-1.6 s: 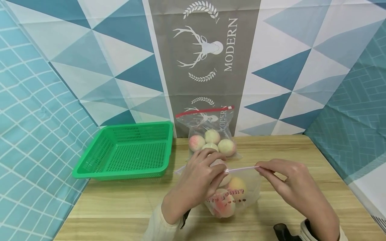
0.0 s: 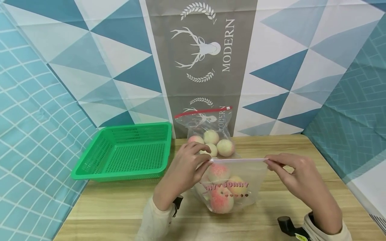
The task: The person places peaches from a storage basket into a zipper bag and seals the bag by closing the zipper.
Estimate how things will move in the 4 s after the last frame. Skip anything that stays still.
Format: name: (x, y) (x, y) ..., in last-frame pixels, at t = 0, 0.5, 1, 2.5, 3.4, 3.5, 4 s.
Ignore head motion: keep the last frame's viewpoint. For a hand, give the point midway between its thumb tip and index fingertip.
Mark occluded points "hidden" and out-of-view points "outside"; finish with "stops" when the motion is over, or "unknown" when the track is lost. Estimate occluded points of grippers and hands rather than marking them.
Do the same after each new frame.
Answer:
clear zipper bag with pink lettering containing peaches: (227, 185) (228, 183) (229, 181) (229, 179) (233, 182) (234, 180) hidden
left hand: (208, 164) (200, 160) (192, 157) (184, 155) (198, 163) (199, 162) unknown
right hand: (265, 164) (273, 161) (276, 159) (274, 156) (263, 169) (266, 168) unknown

